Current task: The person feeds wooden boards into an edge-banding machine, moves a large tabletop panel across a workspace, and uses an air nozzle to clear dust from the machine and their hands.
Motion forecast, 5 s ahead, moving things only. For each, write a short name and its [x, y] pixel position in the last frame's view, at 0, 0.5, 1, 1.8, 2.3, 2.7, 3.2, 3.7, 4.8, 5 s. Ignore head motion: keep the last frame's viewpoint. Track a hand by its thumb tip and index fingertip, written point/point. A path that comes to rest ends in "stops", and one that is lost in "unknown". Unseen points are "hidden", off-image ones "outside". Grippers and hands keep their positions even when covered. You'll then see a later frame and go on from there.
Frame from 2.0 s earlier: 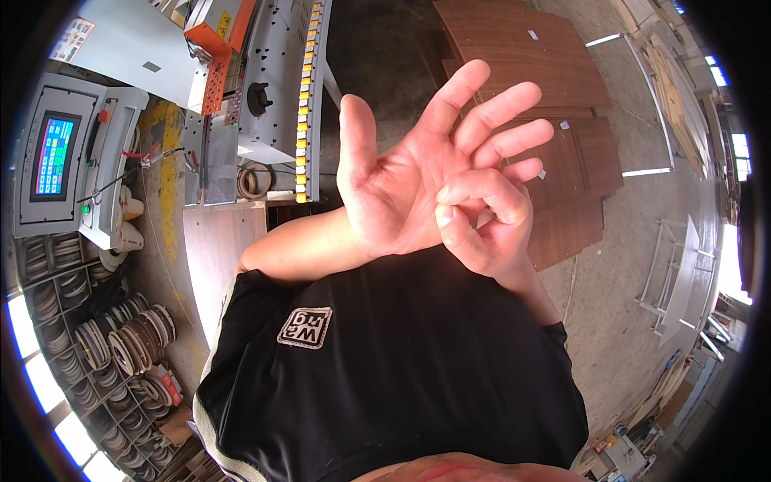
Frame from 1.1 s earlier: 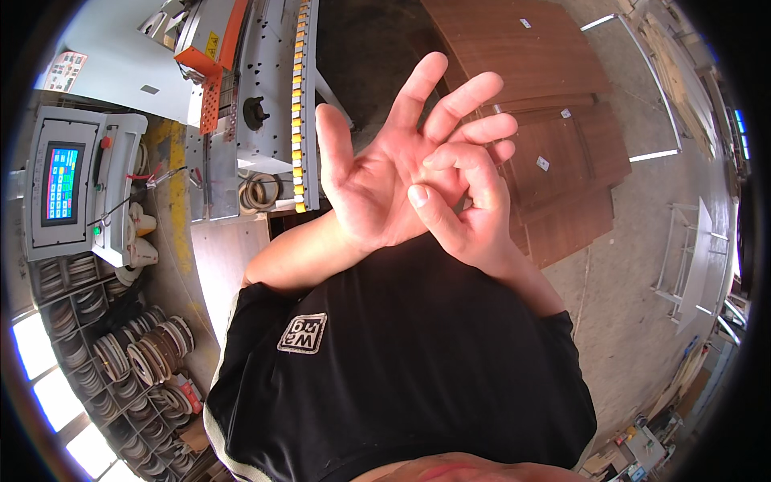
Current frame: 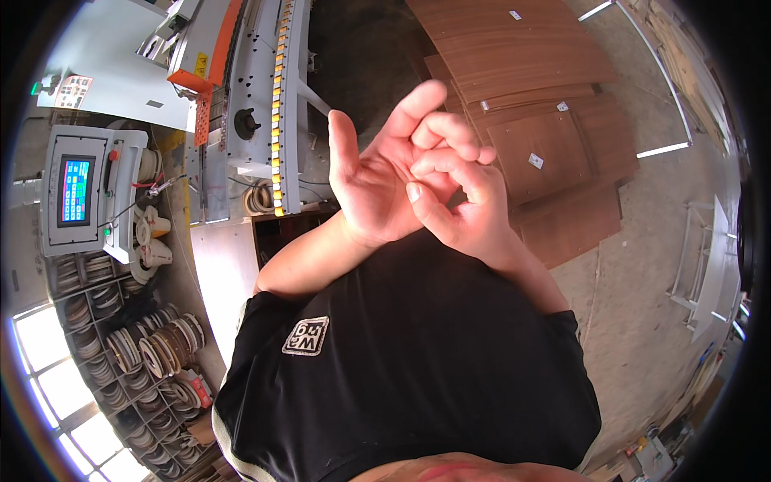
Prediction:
left hand: [328, 117]/[434, 86] [373, 105]/[476, 71] [395, 225]/[389, 214] [344, 184]/[344, 181] [293, 135]/[299, 138] [288, 134]/[293, 137] stops
right hand: [415, 188]/[421, 168] [447, 184]/[455, 160] [453, 189]/[453, 183] [461, 189]/[460, 188] [457, 194]/[459, 193] [442, 166]/[446, 174] [449, 161]/[453, 166] [453, 166]/[455, 170] stops

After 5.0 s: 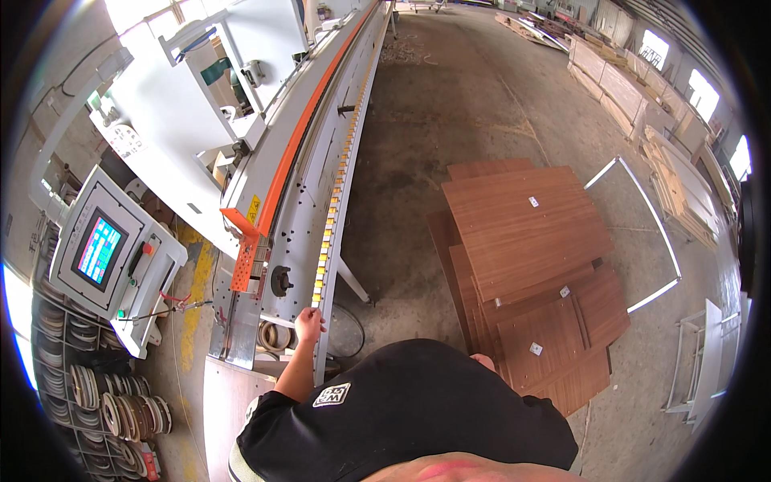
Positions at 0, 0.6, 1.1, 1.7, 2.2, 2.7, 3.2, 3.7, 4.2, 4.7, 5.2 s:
left hand: [318, 311]/[320, 314] [318, 310]/[320, 314] [318, 311]/[320, 313] [318, 310]/[320, 312] [317, 312]/[319, 313] [315, 309]/[317, 311] [310, 308]/[313, 311] [313, 311]/[314, 312] [204, 273]/[202, 271] [122, 252]/[112, 248] [130, 248]/[123, 242]
right hand: [467, 360]/[467, 363] [466, 362]/[466, 364] [467, 366]/[469, 365] [464, 364]/[465, 366] [464, 364]/[464, 366] [466, 364]/[466, 364] [488, 371]/[488, 368] [486, 364]/[486, 363] [456, 346]/[458, 347] [437, 345]/[440, 347] [437, 347]/[440, 349]

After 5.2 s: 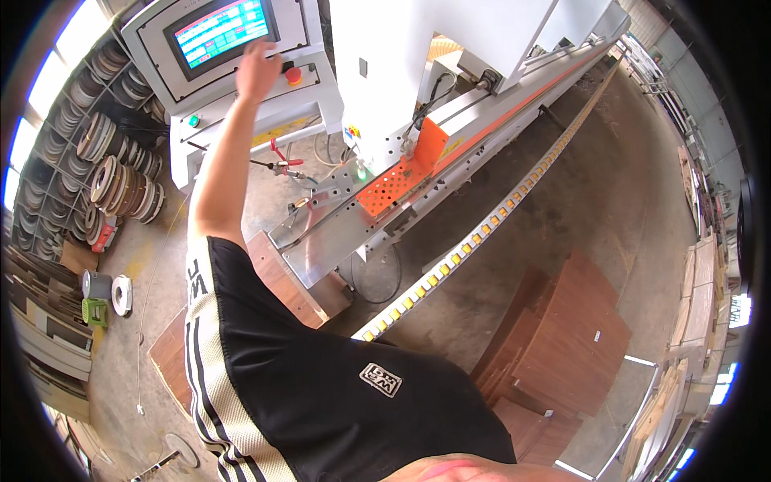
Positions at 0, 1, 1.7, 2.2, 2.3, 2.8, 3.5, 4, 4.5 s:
small brown wooden board: [518, 431] [518, 431] [521, 442] [548, 436] [555, 421] [497, 324] [406, 267] [419, 247] [451, 216]
left hand: [276, 55]/[272, 42] [426, 376]/[423, 372] [428, 367]/[423, 364] [498, 384]/[491, 383] [524, 383]/[521, 383] [459, 298]/[458, 296] [360, 274]/[365, 272] [375, 258]/[384, 260] [408, 218]/[420, 218]
right hand: [463, 385]/[462, 387] [454, 425]/[450, 423] [478, 446]/[475, 439] [493, 464]/[495, 455] [496, 453]/[501, 443] [474, 386]/[472, 381] [450, 310]/[442, 302] [463, 361]/[466, 351] [455, 411]/[453, 411]

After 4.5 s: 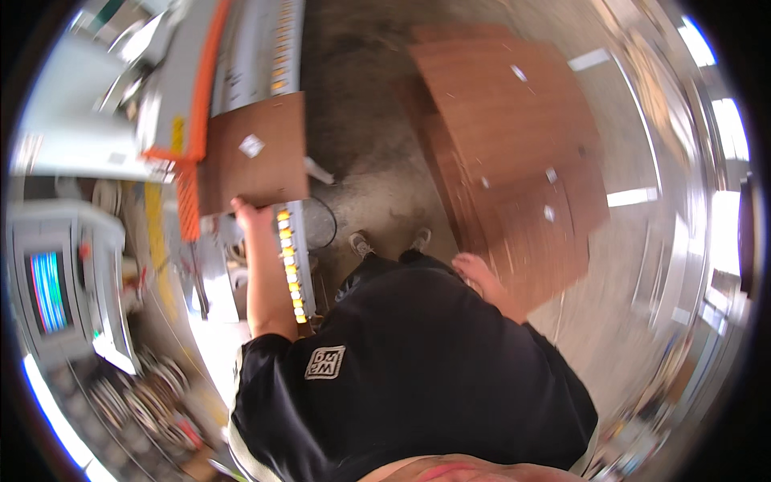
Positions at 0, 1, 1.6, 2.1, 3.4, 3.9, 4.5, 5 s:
small brown wooden board: [253, 154] outside stops
small brown wooden board: [540, 235] [533, 229] [533, 246] [546, 246] [276, 240] [255, 228] [257, 162] outside
left hand: [233, 197]/[243, 183] [358, 277]/[354, 276] [395, 258]/[392, 260] [416, 234]/[414, 237] [252, 276]/[261, 273] [238, 265]/[246, 259] [225, 206]/[235, 195] [281, 191]/[287, 191]
right hand: [454, 262]/[454, 262] [509, 267]/[513, 288] [507, 294]/[500, 300] [515, 276]/[513, 280] [357, 203]/[352, 198] [428, 225]/[429, 219] [438, 261]/[440, 257] [462, 278]/[461, 279]

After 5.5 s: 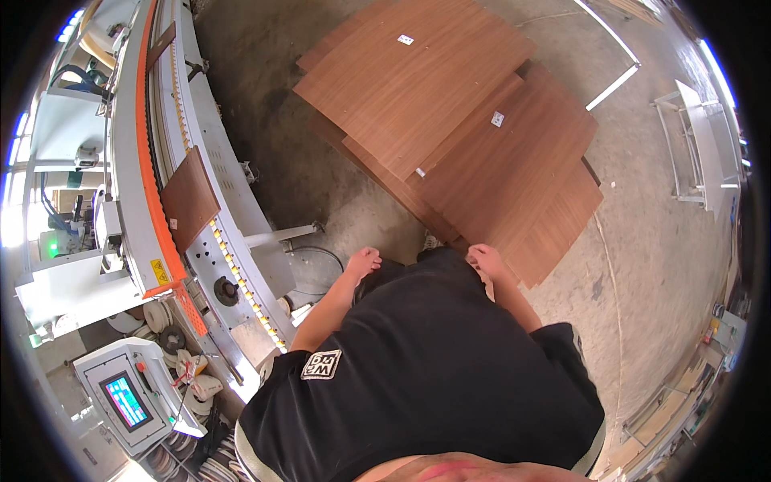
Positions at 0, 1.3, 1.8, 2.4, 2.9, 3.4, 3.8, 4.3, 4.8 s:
large brown wooden panel: [412, 78] [410, 85] [394, 136] [361, 216] [322, 291] [317, 364] [309, 367] [296, 351] [280, 327]
left hand: [376, 251]/[379, 254] [382, 168]/[377, 171] [359, 253]/[356, 254] [326, 348]/[338, 351] [363, 399]/[371, 393] [409, 431]/[412, 422] [417, 428]/[421, 419] [406, 415]/[414, 406] [382, 386]/[386, 376]
right hand: [471, 250]/[468, 252] [482, 293]/[482, 295] [488, 206]/[486, 210] [488, 194]/[473, 197] [428, 212]/[412, 214] [354, 287]/[360, 285] [340, 299]/[355, 289] [320, 276]/[335, 267] [314, 257]/[330, 254]

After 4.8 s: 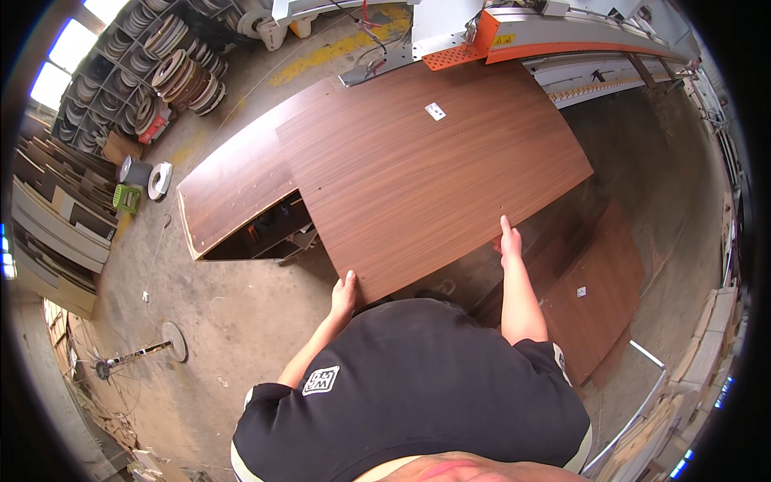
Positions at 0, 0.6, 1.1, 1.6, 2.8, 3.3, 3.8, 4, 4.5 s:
large brown wooden panel: [434, 163] [649, 162] stops
medium brown wooden panel: [593, 293] [593, 293] [593, 293] [593, 293] [592, 306] [594, 298] [570, 299] [557, 299] [539, 276]
left hand: [352, 272]/[355, 272] [387, 264]/[386, 269] [399, 271]/[393, 272] [401, 271]/[394, 270] [572, 270]/[561, 256] [562, 265]/[553, 258] [525, 285]/[518, 285] [510, 275]/[503, 278] [485, 263]/[487, 261]
right hand: [504, 216]/[499, 228] [457, 351]/[451, 356] [436, 364]/[427, 366] [475, 359]/[467, 358] [453, 353]/[444, 351] [474, 355]/[466, 353] [506, 370]/[494, 365] [503, 378]/[487, 369] [499, 372]/[485, 367]

